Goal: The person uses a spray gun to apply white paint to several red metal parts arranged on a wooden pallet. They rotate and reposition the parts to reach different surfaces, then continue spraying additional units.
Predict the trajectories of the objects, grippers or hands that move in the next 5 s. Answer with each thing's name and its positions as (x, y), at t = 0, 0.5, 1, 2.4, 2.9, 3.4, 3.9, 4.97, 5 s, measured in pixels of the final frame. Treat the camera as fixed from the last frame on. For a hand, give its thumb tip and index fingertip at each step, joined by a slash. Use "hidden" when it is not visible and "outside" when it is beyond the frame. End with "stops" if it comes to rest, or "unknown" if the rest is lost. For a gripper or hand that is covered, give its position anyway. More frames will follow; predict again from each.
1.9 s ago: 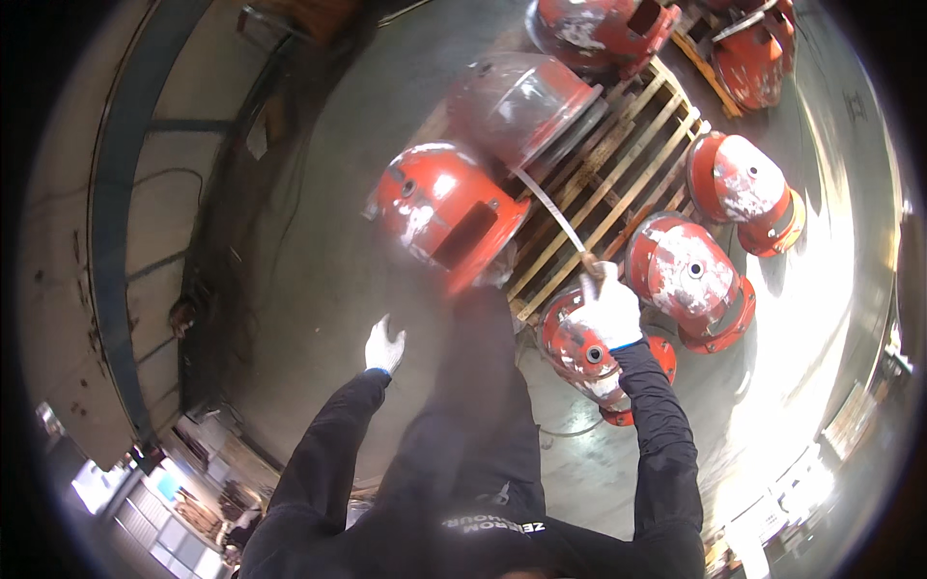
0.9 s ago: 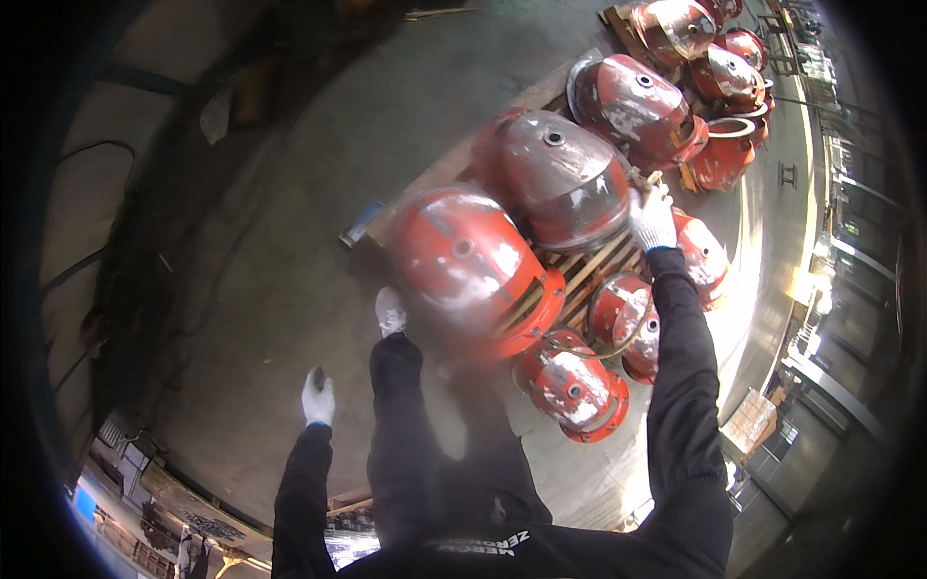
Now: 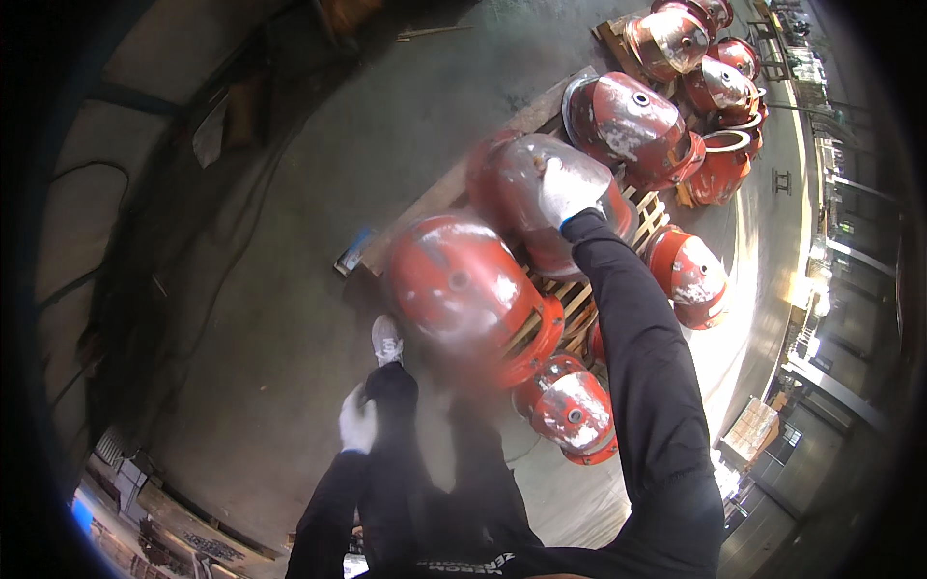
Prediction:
air spray gun with long thin nozzle: (547, 171) (534, 160) (568, 300) (638, 273) (628, 243) (629, 200) (634, 226) (633, 91) (631, 90)
left hand: (369, 403)/(360, 386) (332, 425)/(323, 414) (371, 391)/(362, 370) (608, 198)/(600, 177) (619, 206)/(619, 184) (608, 200)/(606, 183) (610, 201)/(607, 186) (619, 210)/(610, 189) (620, 210)/(611, 189)
right hand: (542, 177)/(550, 168) (538, 173)/(544, 163) (576, 307)/(583, 296) (640, 273)/(626, 277) (631, 243)/(624, 252) (630, 203)/(622, 208) (636, 231)/(639, 236) (638, 99)/(633, 99) (637, 97)/(633, 95)

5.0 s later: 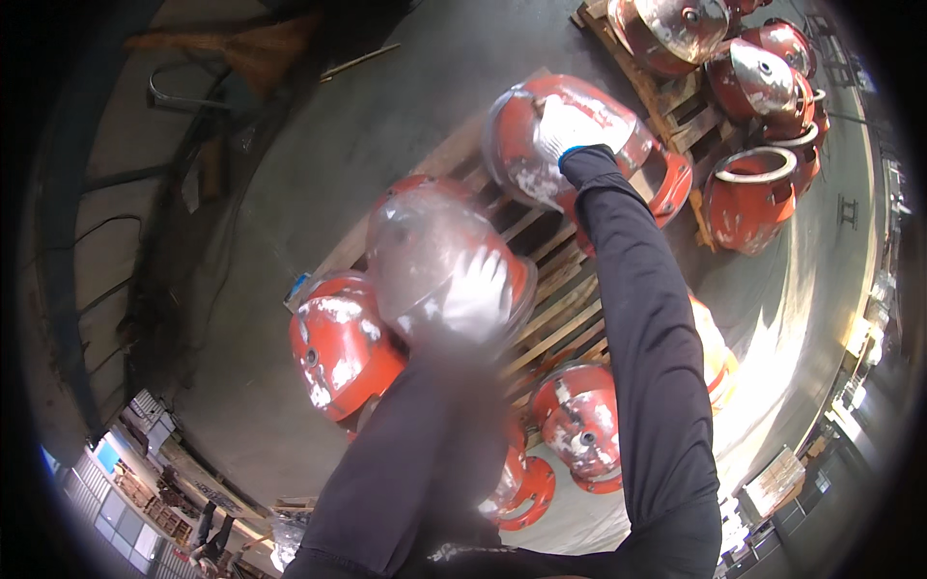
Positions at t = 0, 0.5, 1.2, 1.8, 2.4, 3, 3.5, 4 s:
air spray gun with long thin nozzle: (540, 106) (632, 84) (671, 310) (669, 302) (670, 361) (645, 317) (635, 270) (627, 273)
left hand: (507, 292)/(501, 261) (514, 296)/(510, 264) (492, 279)/(492, 260) (480, 284)/(483, 256) (540, 281)/(542, 247) (569, 192)/(574, 144) (563, 168)/(583, 116) (572, 170)/(585, 109)
right hand: (546, 115)/(551, 112) (629, 94)/(643, 95) (663, 316)/(665, 313) (676, 307)/(674, 310) (680, 359)/(665, 355) (653, 311)/(632, 318) (638, 268)/(615, 275) (631, 270)/(607, 283)

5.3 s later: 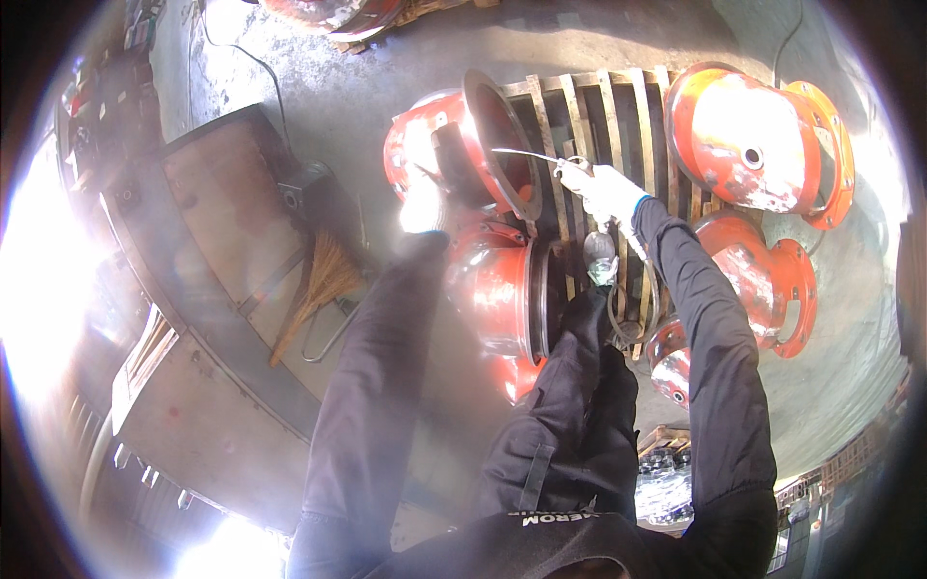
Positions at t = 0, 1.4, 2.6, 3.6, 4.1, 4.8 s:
air spray gun with long thin nozzle: (571, 168) (565, 154) (572, 158) (570, 161) (571, 145) (574, 168)
right hand: (564, 173)/(561, 186) (555, 161)/(570, 183) (562, 161)/(582, 183) (561, 166)/(574, 184) (562, 147)/(580, 167) (565, 170)/(581, 189)

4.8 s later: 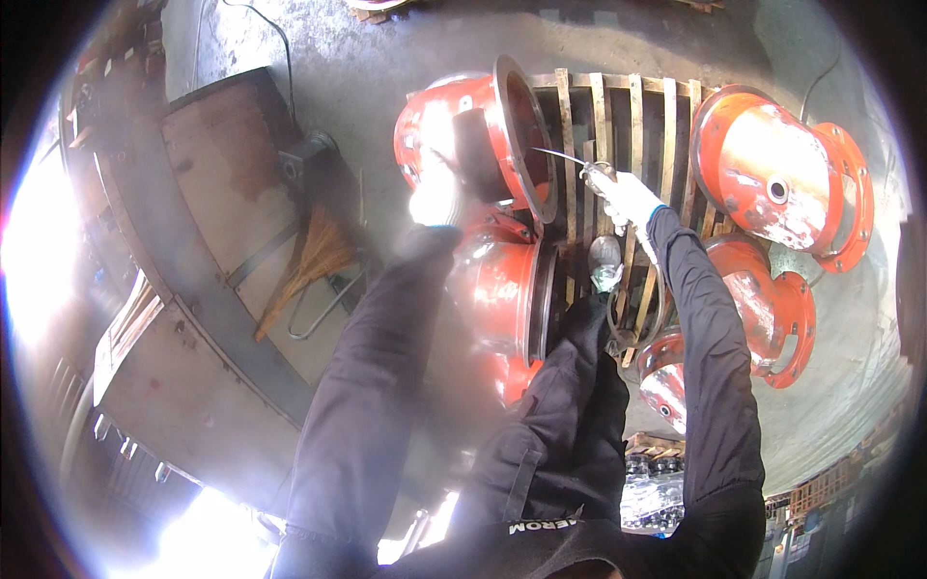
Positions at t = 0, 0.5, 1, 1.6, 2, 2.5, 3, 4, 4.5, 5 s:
air spray gun with long thin nozzle: (597, 172) (600, 173) (601, 169) (603, 192) (603, 189) (611, 203) stops
right hand: (588, 174)/(601, 195) (592, 174)/(601, 197) (594, 172)/(602, 194) (595, 194)/(604, 215) (596, 191)/(605, 214) (604, 205)/(604, 221) (599, 205)/(608, 224) stops

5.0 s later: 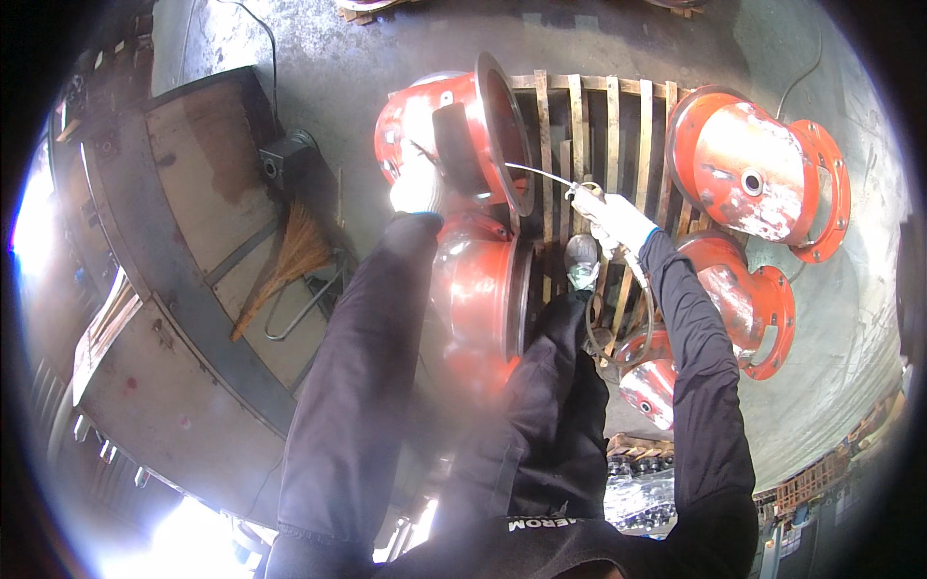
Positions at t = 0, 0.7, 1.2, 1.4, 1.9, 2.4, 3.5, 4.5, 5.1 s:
air spray gun with long thin nozzle: (584, 193) (581, 182) (582, 175) (582, 172) (579, 167) (579, 159) (564, 163) (610, 163) (656, 192)
left hand: (426, 163)/(400, 143) (426, 164)/(401, 144) (427, 168)/(399, 143) (426, 168)/(398, 144) (425, 165)/(399, 143) (427, 169)/(398, 145) (441, 181)/(398, 142) (440, 183)/(398, 141) (446, 178)/(401, 140)
right hand: (576, 199)/(585, 220) (575, 194)/(573, 207) (573, 182)/(586, 203) (572, 180)/(585, 201) (568, 173)/(576, 192) (569, 164)/(586, 187) (555, 172)/(571, 200) (606, 157)/(621, 182) (646, 203)/(652, 211)

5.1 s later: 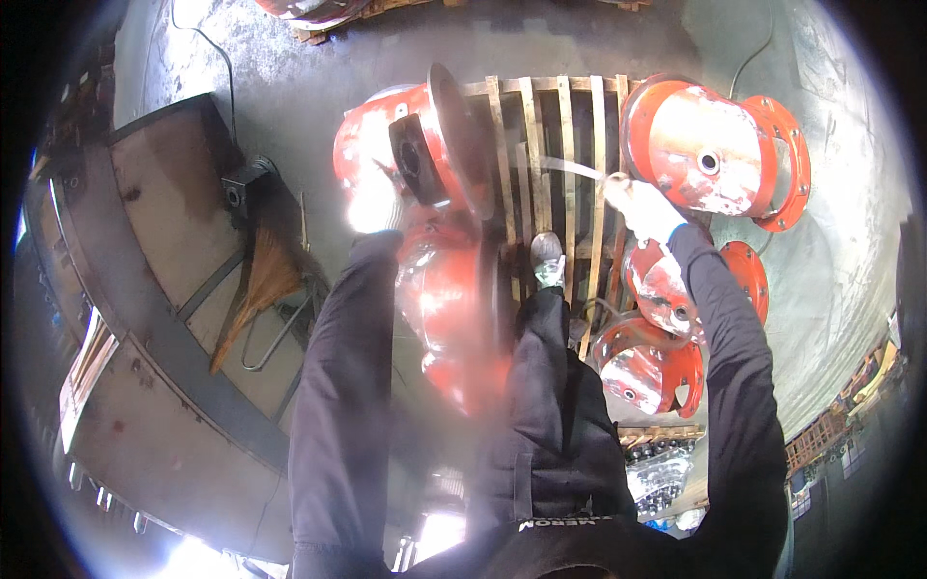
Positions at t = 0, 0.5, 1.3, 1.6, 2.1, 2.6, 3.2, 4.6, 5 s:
air spray gun with long thin nozzle: (614, 182) (574, 262) (612, 293) (577, 242) (645, 179) (524, 129) (569, 152) (425, 243) (508, 286)
left hand: (406, 191)/(359, 156) (446, 293)/(408, 278) (473, 323)/(414, 307) (478, 322)/(417, 306) (478, 324)/(423, 309) (483, 327)/(427, 312) (477, 330)/(420, 314) (480, 320)/(423, 310) (474, 322)/(417, 305)
right hand: (605, 193)/(612, 201) (576, 266)/(591, 259) (601, 316)/(616, 300) (571, 273)/(599, 253) (616, 192)/(634, 186) (519, 147)/(536, 154) (563, 167)/(585, 178) (424, 257)/(432, 239) (506, 306)/(520, 276)

